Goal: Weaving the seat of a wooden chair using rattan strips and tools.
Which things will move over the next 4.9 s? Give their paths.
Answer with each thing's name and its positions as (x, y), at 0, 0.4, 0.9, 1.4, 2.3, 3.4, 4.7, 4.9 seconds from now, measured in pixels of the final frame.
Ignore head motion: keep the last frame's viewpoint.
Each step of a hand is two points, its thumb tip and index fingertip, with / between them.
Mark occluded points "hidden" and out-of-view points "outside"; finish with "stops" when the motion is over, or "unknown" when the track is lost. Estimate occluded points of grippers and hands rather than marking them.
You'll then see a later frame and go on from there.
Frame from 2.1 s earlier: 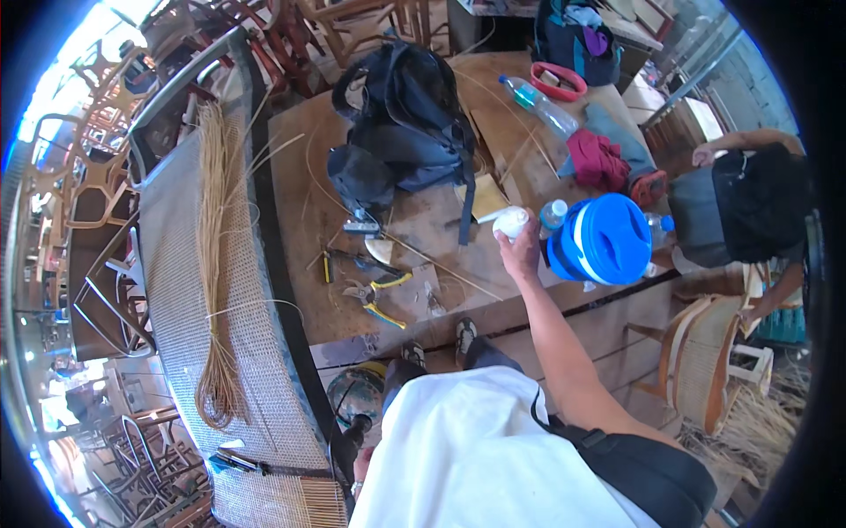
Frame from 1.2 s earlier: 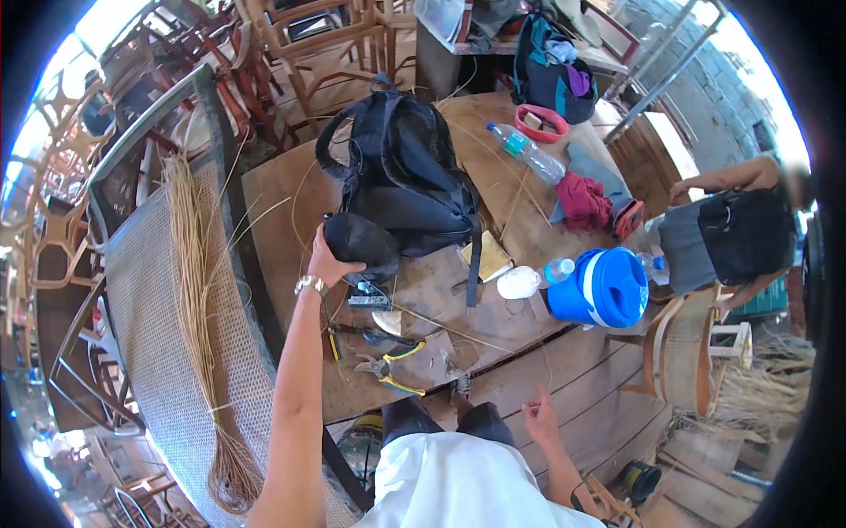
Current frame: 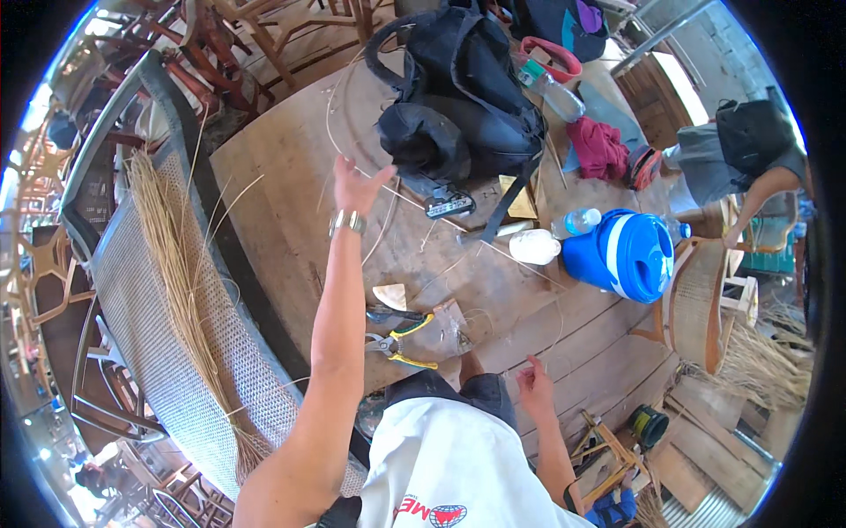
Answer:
yellow-handled snips: (397, 343) (397, 343) (397, 343) (397, 343) (397, 338) (348, 330) stops
dark flat blade tool: (394, 315) (394, 315) (394, 315) (394, 315) (400, 316) (323, 308) stops
left hand: (388, 170)/(347, 159) (378, 171)/(372, 177) (388, 232)/(378, 231) (387, 177)/(382, 176) (374, 291)/(360, 271) (444, 323)/(457, 316) (354, 494)/(345, 490) (272, 485)/(257, 488)
right hand: (519, 375)/(529, 357) (528, 390)/(532, 378) (528, 399)/(532, 390) (526, 403)/(530, 396) (539, 385)/(541, 375) (549, 396)/(550, 386) (514, 368)/(515, 360) (521, 378)/(523, 369)

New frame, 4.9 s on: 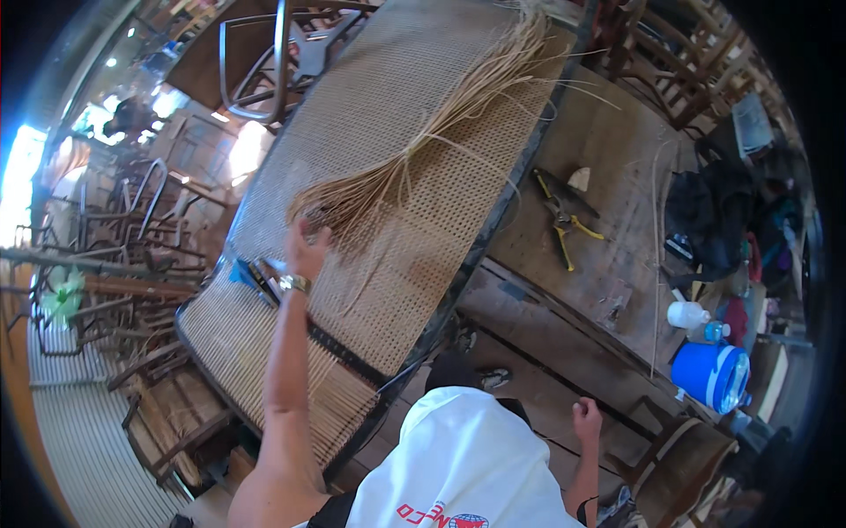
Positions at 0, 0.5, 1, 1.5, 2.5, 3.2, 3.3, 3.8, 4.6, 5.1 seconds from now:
bundle of rattan strips: (420, 143) (435, 145) (425, 147) (470, 199) (480, 202) (482, 208) (483, 209) (489, 209) (496, 208) (503, 208)
left hand: (330, 234)/(310, 219) (411, 182)/(397, 168) (436, 160)/(421, 164) (455, 213)/(458, 215) (477, 229)/(476, 226) (472, 225)/(477, 225) (473, 228)/(479, 226) (485, 233)/(490, 229) (500, 233)/(499, 231) (509, 237)/(504, 235)
right hand: (576, 405)/(581, 401) (549, 410)/(556, 407) (548, 401)/(555, 397) (470, 315)/(502, 276) (477, 301)/(489, 265) (511, 262)/(514, 262) (515, 260)/(516, 260) (519, 266)/(518, 264) (493, 313)/(493, 301) (489, 309)/(494, 307)

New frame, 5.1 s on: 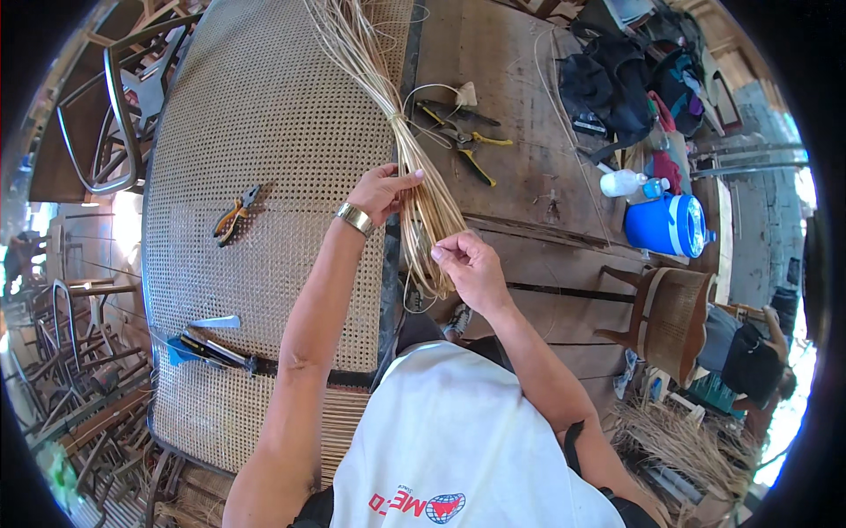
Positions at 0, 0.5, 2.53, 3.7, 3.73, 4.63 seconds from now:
bundle of rattan strips: (407, 145) (407, 111) (545, 220) stops
single rattan strip: (443, 246) (433, 237) (549, 323) (562, 361) (563, 363) (529, 363)
left hand: (421, 174)/(414, 175) (425, 130)/(428, 146) (555, 139)/(545, 136) (562, 302)/(552, 287) (568, 324)/(557, 309) (456, 189)/(443, 172)
right hand: (436, 255)/(439, 250) (445, 254)/(447, 252) (567, 441)/(564, 443) (570, 428)/(574, 430) (577, 409)/(582, 412) (553, 459)/(555, 457)

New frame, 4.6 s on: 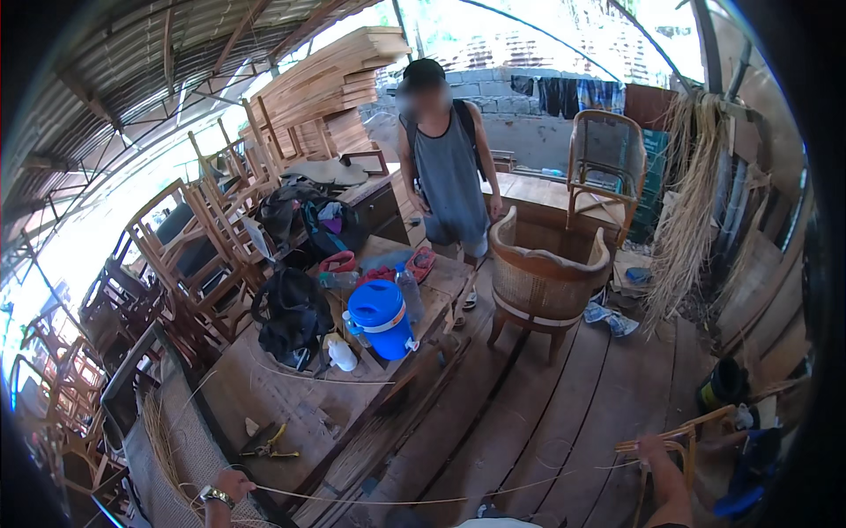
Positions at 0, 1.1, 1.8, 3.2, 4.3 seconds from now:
single rattan strip: (430, 502) (244, 390) (275, 402) (341, 421) (295, 387)
left hand: (253, 485)/(247, 483) (144, 315)/(136, 307) (282, 410)/(288, 410) unknown
right hand: (635, 453)/(636, 448) (283, 407)/(284, 408) (321, 435)/(323, 438) (349, 422)/(351, 423) (304, 366)/(303, 367)

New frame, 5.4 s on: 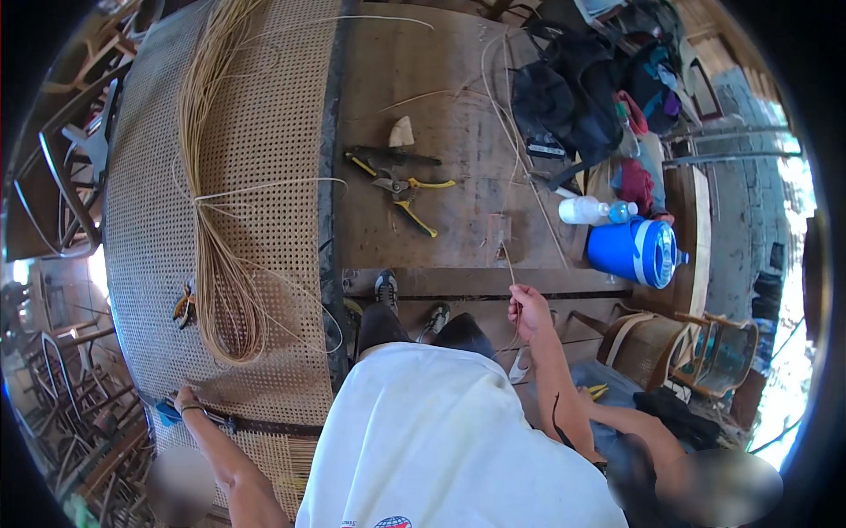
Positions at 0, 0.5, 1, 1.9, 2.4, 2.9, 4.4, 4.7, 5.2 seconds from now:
single rattan strip: (504, 244) (509, 227) (528, 239) (531, 235) (509, 211) (507, 139) (502, 137) (493, 139) (483, 139)
flat metal knife: hidden (335, 298) (501, 210) (490, 198) (465, 122) hidden (478, 197) (481, 184) (483, 182)
left hand: (180, 373)/(183, 373) (342, 272)/(348, 271) (535, 228)/(530, 227) (523, 187)/(522, 191) (490, 118)/(492, 116) unknown
right hand: (515, 286)/(515, 287) (514, 291)/(512, 290) (528, 318)/(523, 318) (549, 339)/(545, 340) (518, 331)/(515, 333) (504, 267)/(499, 270) (503, 266)/(509, 264) (493, 271)/(499, 268) (489, 272)/(496, 266)

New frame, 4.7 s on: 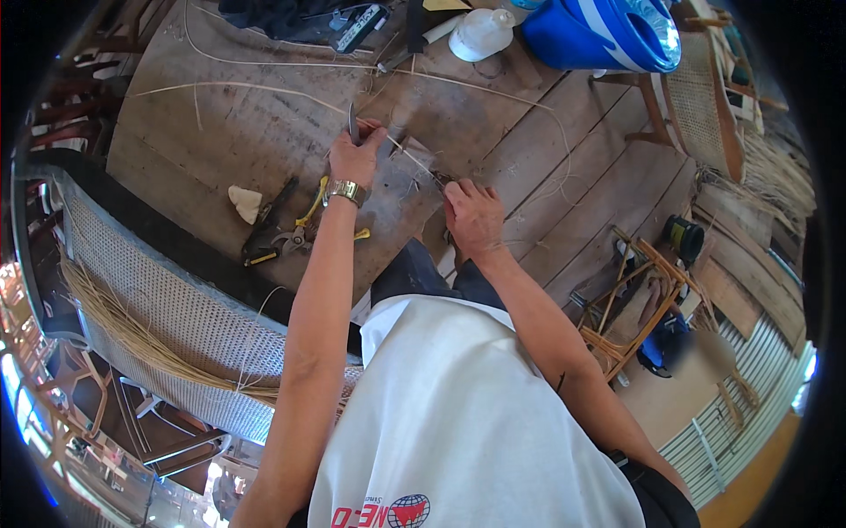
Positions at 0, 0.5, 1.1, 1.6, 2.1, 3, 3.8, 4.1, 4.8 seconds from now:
single rattan strip: (301, 94) (296, 105) (303, 101) (305, 96) (315, 109) (351, 123) (394, 143) (454, 189) (454, 185)
flat metal knife: (353, 129) (352, 124) (410, 178) (411, 178) (407, 175) stops
left hand: (384, 131)/(378, 130) (377, 125)/(369, 127) (405, 181)/(397, 183) (414, 183)/(410, 182) (409, 179)/(403, 178) stops
right hand: (450, 201)/(453, 196) (450, 201)/(449, 191) (448, 200)/(446, 188) (454, 191)/(457, 194) (451, 194)/(456, 195) (470, 209)/(474, 215) (452, 189)/(449, 197) (504, 237)/(508, 236) (478, 206)/(482, 216)

